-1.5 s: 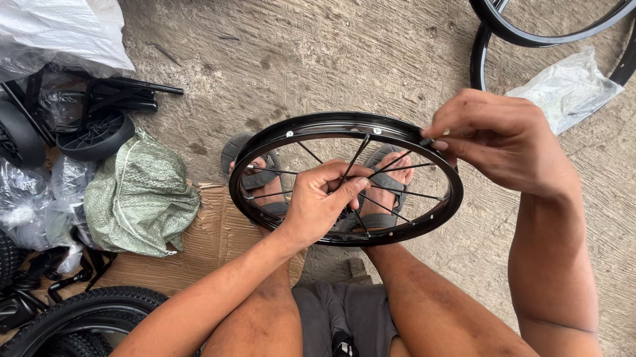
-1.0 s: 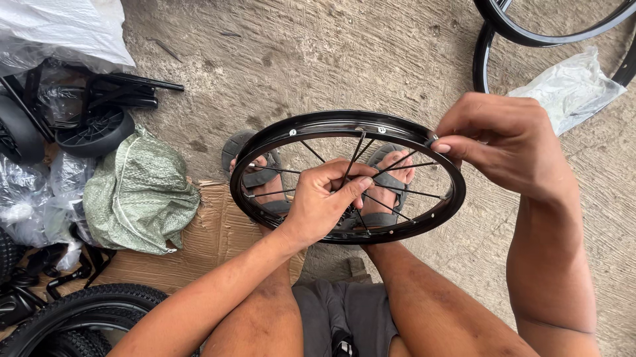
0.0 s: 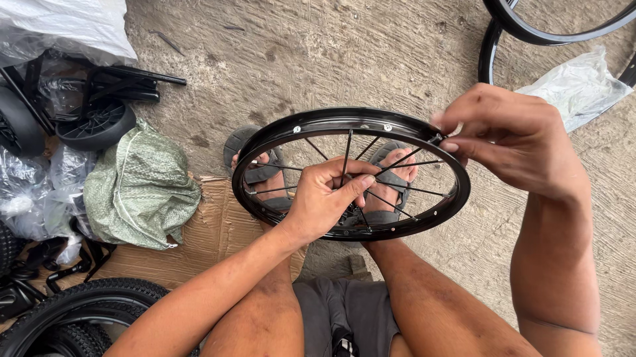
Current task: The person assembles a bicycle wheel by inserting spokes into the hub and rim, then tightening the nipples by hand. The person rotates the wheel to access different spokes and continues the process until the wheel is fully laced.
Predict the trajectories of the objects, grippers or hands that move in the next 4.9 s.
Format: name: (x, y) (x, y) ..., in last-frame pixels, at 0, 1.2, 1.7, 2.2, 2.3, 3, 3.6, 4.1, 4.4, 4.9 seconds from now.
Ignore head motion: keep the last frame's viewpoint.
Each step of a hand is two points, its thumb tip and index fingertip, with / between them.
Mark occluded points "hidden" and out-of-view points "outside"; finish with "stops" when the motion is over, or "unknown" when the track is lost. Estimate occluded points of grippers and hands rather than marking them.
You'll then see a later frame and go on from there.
black spoked bicycle wheel: (351, 175) (352, 173) (352, 172) (353, 173) (352, 172) (354, 167) (357, 163) (373, 146) stops
left hand: (369, 181)/(376, 174) (371, 179)/(378, 173) (371, 180)/(378, 172) (373, 181)/(379, 173) (372, 180)/(378, 174) (375, 172)/(383, 165) (380, 166)/(392, 155) (404, 149)/(415, 130) (405, 143)/(424, 120) (407, 142)/(419, 116)
right hand: (450, 150)/(443, 128) (452, 149)/(445, 134) (449, 146)/(440, 117) (447, 147)/(447, 134) (453, 144)/(447, 121) (446, 144)/(443, 119) (451, 120)/(446, 109) (475, 93)/(466, 88) (471, 89)/(465, 88) (469, 81)/(459, 83)

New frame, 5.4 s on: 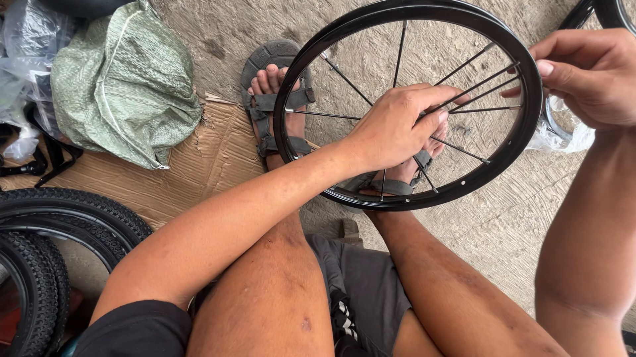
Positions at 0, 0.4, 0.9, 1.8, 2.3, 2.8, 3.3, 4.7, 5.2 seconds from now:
black spoked bicycle wheel: (407, 106) (395, 137) (363, 208) (370, 210) (365, 212) (366, 213) (363, 216) (393, 108) (395, 105)
left hand: (445, 115)/(466, 96) (423, 152)/(443, 143) (364, 218)/(382, 210) (391, 229)/(419, 221) (388, 234)/(416, 220) (391, 226)/(414, 216) (393, 245)/(409, 225) (424, 75)/(418, 86) (440, 72)/(423, 92)
right hand: (542, 64)/(525, 67) (538, 122)/(521, 118) (469, 237)/(452, 231) (478, 249)/(436, 244) (469, 258)/(449, 262) (474, 276)/(445, 243) (472, 266)/(442, 255) (529, 59)/(488, 66) (533, 58)/(484, 76)

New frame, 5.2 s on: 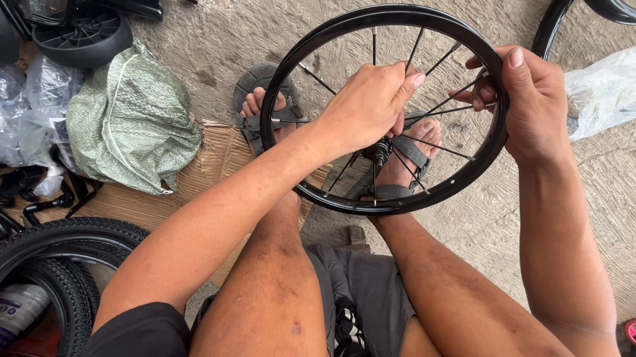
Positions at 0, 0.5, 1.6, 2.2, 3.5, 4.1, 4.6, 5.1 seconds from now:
black spoked bicycle wheel: (385, 111) (386, 112) (354, 170) (334, 211) (365, 174) stops
silver spoke nipple: (307, 69) (307, 69) (307, 69) (307, 69) (410, 172) hidden hidden hidden
left hand: (423, 75)/(411, 95) (426, 60)/(411, 91) (355, 157)/(369, 176) (299, 214)/(336, 207) (448, 195)/(456, 177) (452, 210)/(452, 202) (454, 203)/(445, 204) (454, 212)/(450, 204)
right hand: (516, 51)/(472, 72) (520, 57)/(475, 76) (343, 91)/(336, 55) (328, 98)/(318, 85) (445, 200)/(425, 173) (437, 212)/(446, 166) (456, 199)/(448, 161) (438, 197)/(447, 166)

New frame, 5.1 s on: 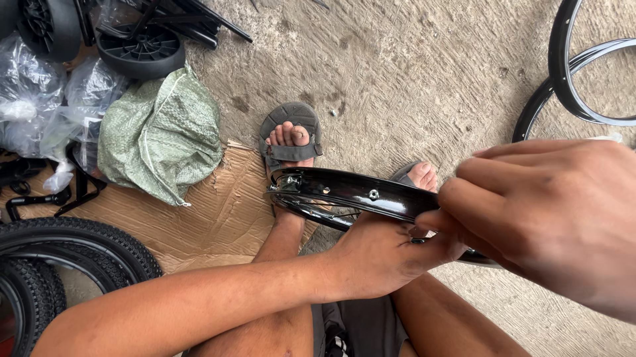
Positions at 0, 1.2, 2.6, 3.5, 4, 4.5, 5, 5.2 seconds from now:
black spoked bicycle wheel: (386, 211) (384, 213) (385, 162) (387, 163) (386, 163) (387, 164) (386, 161) (382, 159)
left hand: (460, 254)/(453, 247) (458, 249)/(446, 250) (367, 194)/(375, 175) (368, 195)/(379, 179) (367, 190)/(374, 176) (372, 201)/(372, 185) (355, 173)/(342, 172) (355, 152)/(345, 151)
right hand: (449, 239)/(458, 213) (453, 244)/(449, 209) (441, 110)/(433, 97) (445, 112)/(437, 100) (446, 112)/(436, 100) (447, 112)/(440, 102) (444, 105)/(440, 90) (438, 106)/(435, 95)

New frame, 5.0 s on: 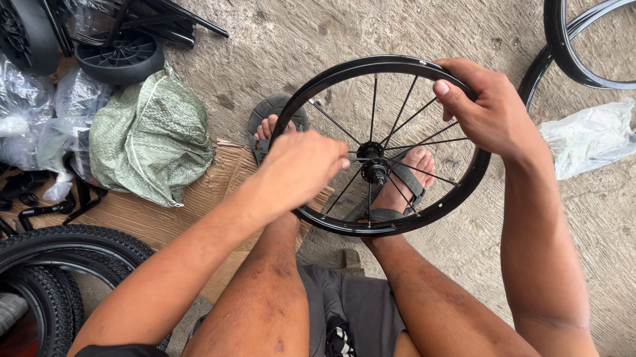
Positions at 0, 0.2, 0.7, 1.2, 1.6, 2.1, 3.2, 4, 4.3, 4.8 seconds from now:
black spoked bicycle wheel: (379, 148) (374, 146) (360, 147) (363, 150) stops
left hand: (348, 163)/(336, 162) (344, 141)/(335, 141) (342, 124)/(333, 121) (373, 133)/(383, 127) (374, 144)/(381, 132) (373, 134)/(379, 130) (370, 140)/(374, 132) (375, 142)/(378, 134) stops
right hand: (434, 84)/(431, 70) (428, 86)/(426, 75) (451, 116)/(439, 110) (457, 124)/(444, 118) (455, 124)/(444, 117) (457, 123)/(443, 117) (458, 124)/(445, 117) (460, 123)/(448, 116) stops

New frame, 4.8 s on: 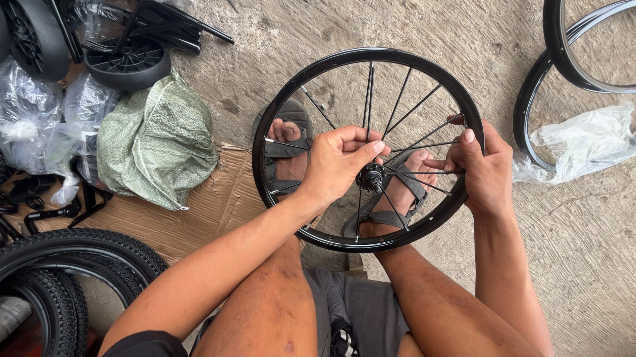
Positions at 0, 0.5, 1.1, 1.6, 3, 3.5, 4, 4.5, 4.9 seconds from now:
black spoked bicycle wheel: (368, 152) (369, 151) (369, 151) (369, 151) (328, 134) (273, 184) (219, 188) (287, 192) (306, 203)
silver spoke nipple: hidden hidden hidden hidden hidden (318, 106) (358, 138) (399, 171) (433, 199)
right hand: (467, 128)/(451, 122) (467, 129)/(453, 124) (466, 126)/(451, 122) (466, 125)/(450, 119) (443, 145)/(436, 112) (401, 118)/(403, 86) (333, 119)/(322, 110) (430, 103)/(428, 97) (448, 205)/(464, 194)

